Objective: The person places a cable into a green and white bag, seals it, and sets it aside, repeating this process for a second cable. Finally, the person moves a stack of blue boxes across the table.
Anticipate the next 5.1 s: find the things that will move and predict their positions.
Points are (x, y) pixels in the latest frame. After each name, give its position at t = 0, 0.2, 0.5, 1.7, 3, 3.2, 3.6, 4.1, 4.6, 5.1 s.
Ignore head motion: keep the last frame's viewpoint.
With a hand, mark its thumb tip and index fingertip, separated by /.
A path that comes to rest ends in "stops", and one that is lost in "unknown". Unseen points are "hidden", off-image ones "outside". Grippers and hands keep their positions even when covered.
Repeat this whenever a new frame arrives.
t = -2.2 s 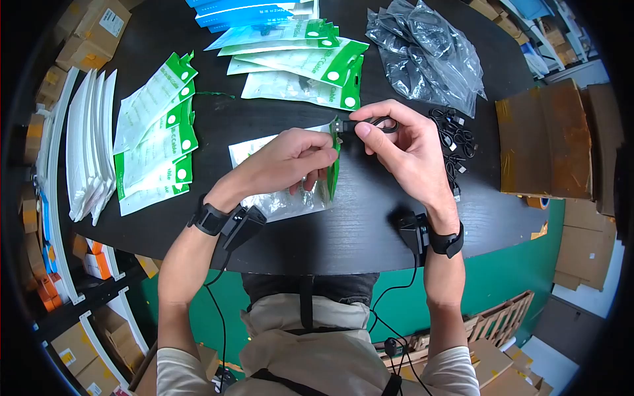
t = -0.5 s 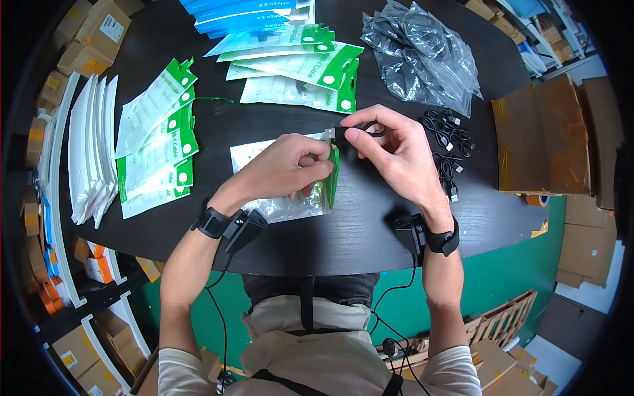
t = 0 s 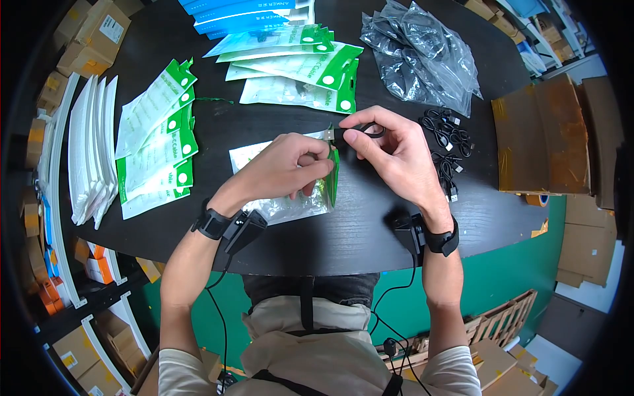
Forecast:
green and white plastic bag: (283, 181) (283, 181) (283, 182) (283, 155) (290, 148) (305, 161) (332, 162) (272, 36) (267, 42) (267, 42)
coiled black USB cable: (356, 134) (356, 133) (356, 133) (361, 137) (334, 158) (294, 145) (300, 184) (271, 102) (252, 45) (252, 45)
coiled black USB cable: hidden hidden hidden hidden hidden hidden hidden hidden (448, 184) (490, 192)
right hand: (348, 140)/(344, 129) (348, 141)/(343, 129) (347, 139)/(343, 130) (353, 140)/(352, 136) (346, 167)/(333, 160) (336, 172)/(320, 153) (370, 180)/(353, 151) (464, 189)/(470, 170) (441, 197)/(449, 177) (482, 200)/(482, 183)

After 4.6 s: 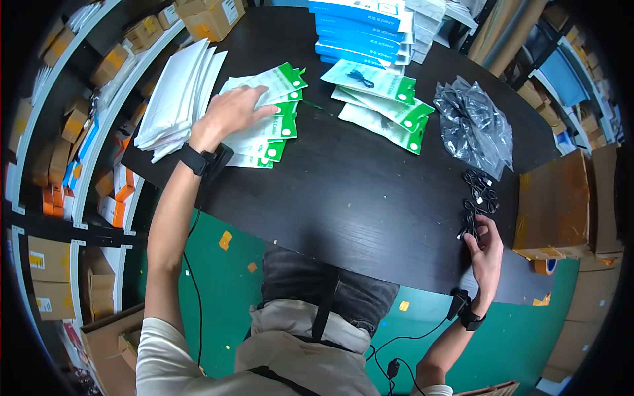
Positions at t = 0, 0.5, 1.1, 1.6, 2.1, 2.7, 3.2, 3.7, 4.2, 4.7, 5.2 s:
green and white plastic bag: (262, 87) (258, 94) (358, 177) (353, 178) (351, 178) (360, 159) (363, 162) (370, 165) (371, 164) (371, 156) (369, 151)
coiled black USB cable: (474, 227) (505, 222) (438, 156) (419, 169) (408, 175) (417, 180) (409, 185) (410, 184) (408, 188) (401, 184) (404, 177)
left hand: (266, 108)/(265, 84) (258, 106)/(257, 100) (353, 213)/(347, 199) (395, 177)/(364, 172) (381, 170)/(369, 175) (394, 167)/(380, 175) (397, 172)/(381, 179) (398, 180)/(385, 183) (399, 182)/(387, 185) (397, 173)/(387, 176) (396, 170)/(384, 174)
right hand: (467, 236)/(475, 222) (499, 227)/(500, 216) (444, 161)/(434, 159) (417, 174)/(411, 169) (407, 179)/(405, 173) (415, 183)/(416, 179) (409, 188)/(410, 186) (407, 187)/(411, 183) (400, 191)/(405, 185) (405, 193)/(396, 176) (403, 188)/(405, 174)

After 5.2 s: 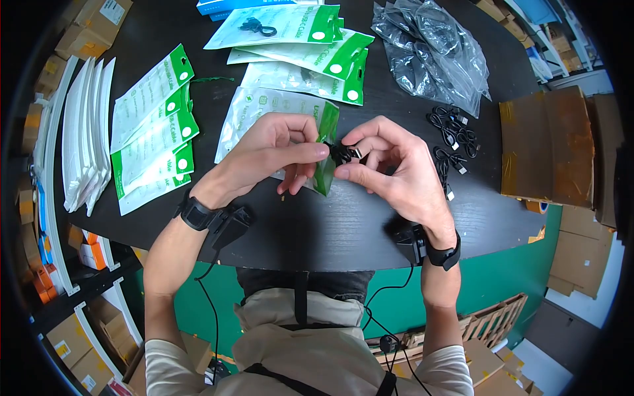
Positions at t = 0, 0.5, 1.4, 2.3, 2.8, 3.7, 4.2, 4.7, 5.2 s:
green and white plastic bag: (277, 137) (277, 137) (277, 139) (281, 142) (281, 147) (281, 138) (287, 136) (282, 125) (291, 128)
coiled black USB cable: (342, 153) (338, 155) (334, 154) (346, 153) (352, 147) (352, 138) (357, 143) (340, 139) (333, 145)
left hand: (326, 149)/(310, 157) (326, 150)/(308, 161) (316, 140)/(300, 149) (321, 147)/(301, 153) (327, 154)/(304, 162) (331, 147)/(318, 156) (337, 153)/(328, 159) (324, 139)/(314, 146) (333, 158)/(319, 163)
right hand: (343, 170)/(343, 148) (342, 173)/(342, 152) (335, 186)/(331, 138) (350, 163)/(337, 141) (360, 141)/(349, 148) (358, 136)/(365, 135) (352, 148)/(354, 129) (349, 159)/(341, 139) (345, 160)/(339, 147)

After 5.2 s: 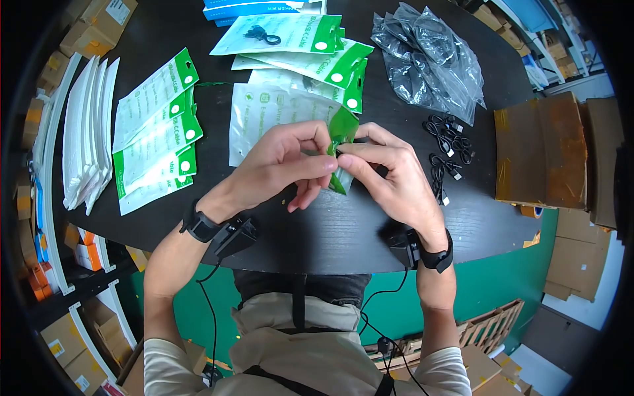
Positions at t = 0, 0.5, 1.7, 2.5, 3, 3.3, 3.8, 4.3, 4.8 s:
green and white plastic bag: (292, 134) (313, 135) (278, 18) (275, 29) stops
coiled black USB cable: (334, 150) (322, 130) (245, 25) hidden hidden hidden hidden hidden hidden
green and white plastic bag: (155, 99) (155, 99) (155, 99) (155, 99) (151, 102) (294, 177) (313, 162) (307, 154) (306, 163)
coiled black USB cable: hidden hidden (460, 174) (436, 168) (385, 143) (366, 148) (368, 149) (367, 147) (369, 142)
left hand: (334, 162)/(321, 167) (344, 201)/(365, 187) (221, 35)/(234, 26) (155, 115)/(145, 97) (140, 126)/(136, 123) (280, 225)/(277, 211) (354, 177)/(319, 164) (350, 164)/(308, 158) (350, 160)/(349, 152)
right hand: (345, 165)/(339, 153) (362, 145)/(359, 137) (470, 169)/(465, 159) (427, 176)/(436, 178) (383, 148)/(386, 153) (363, 150)/(366, 156) (368, 154)/(371, 156) (366, 160)/(371, 161) (371, 154)/(374, 155)

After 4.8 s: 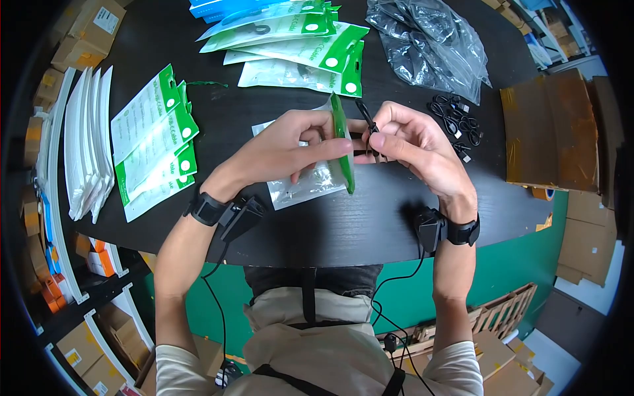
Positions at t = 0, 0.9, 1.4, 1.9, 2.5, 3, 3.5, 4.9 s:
green and white plastic bag: (305, 153) (289, 155) (299, 157) (288, 133) (292, 135) (298, 143) (293, 134) (313, 137)
coiled black USB cable: (369, 127) (336, 144) (367, 123) (359, 126) (366, 137) (364, 141) (354, 133) hidden
left hand: (351, 146)/(351, 138) (332, 148)/(323, 158) (344, 155)/(329, 164) (330, 131)/(320, 144) (333, 131)/(327, 145) (343, 149)/(333, 156) (336, 128)/(328, 143) (352, 151)/(348, 160)
right hand: (372, 139)/(376, 140) (341, 164)/(342, 161) (369, 140)/(370, 139) (364, 140)/(365, 134) (365, 145)/(370, 137) (358, 150)/(360, 120) (362, 138)/(352, 123) (359, 149)/(355, 143)

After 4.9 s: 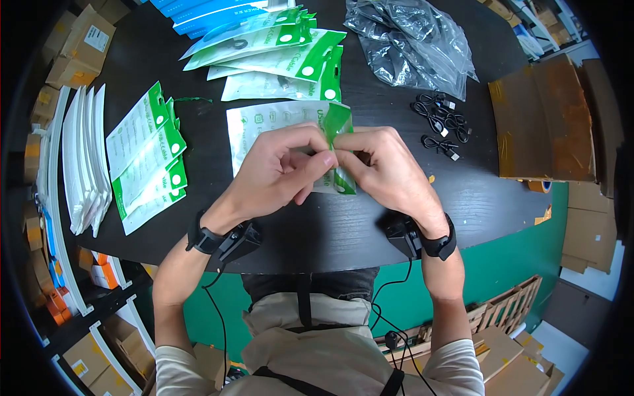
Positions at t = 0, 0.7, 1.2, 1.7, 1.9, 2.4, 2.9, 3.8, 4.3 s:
green and white plastic bag: (290, 147) (319, 135) (286, 105) (199, 61) stops
green and white plastic bag: (137, 130) (137, 130) (137, 130) (137, 130) (137, 130) (138, 130) (126, 128) (268, 152) (274, 153)
coiled black USB cable: (440, 147) (440, 147) (440, 147) (440, 147) (435, 159) (422, 171) (368, 156) (346, 150) (344, 156)
left hand: (327, 158)/(326, 168) (243, 146)/(241, 127) (168, 152)/(211, 79) (159, 99)/(162, 65) (140, 147)/(132, 130) (169, 112)/(146, 128) (122, 160)/(123, 170) (313, 175)/(297, 181) (320, 177)/(300, 186)
right hand: (338, 155)/(335, 150) (368, 126)/(334, 121) (475, 141)/(444, 134) (455, 167)/(458, 148) (447, 172)/(452, 156) (431, 186)/(438, 171) (373, 175)/(380, 156) (355, 151)/(362, 144) (354, 155)/(358, 149)

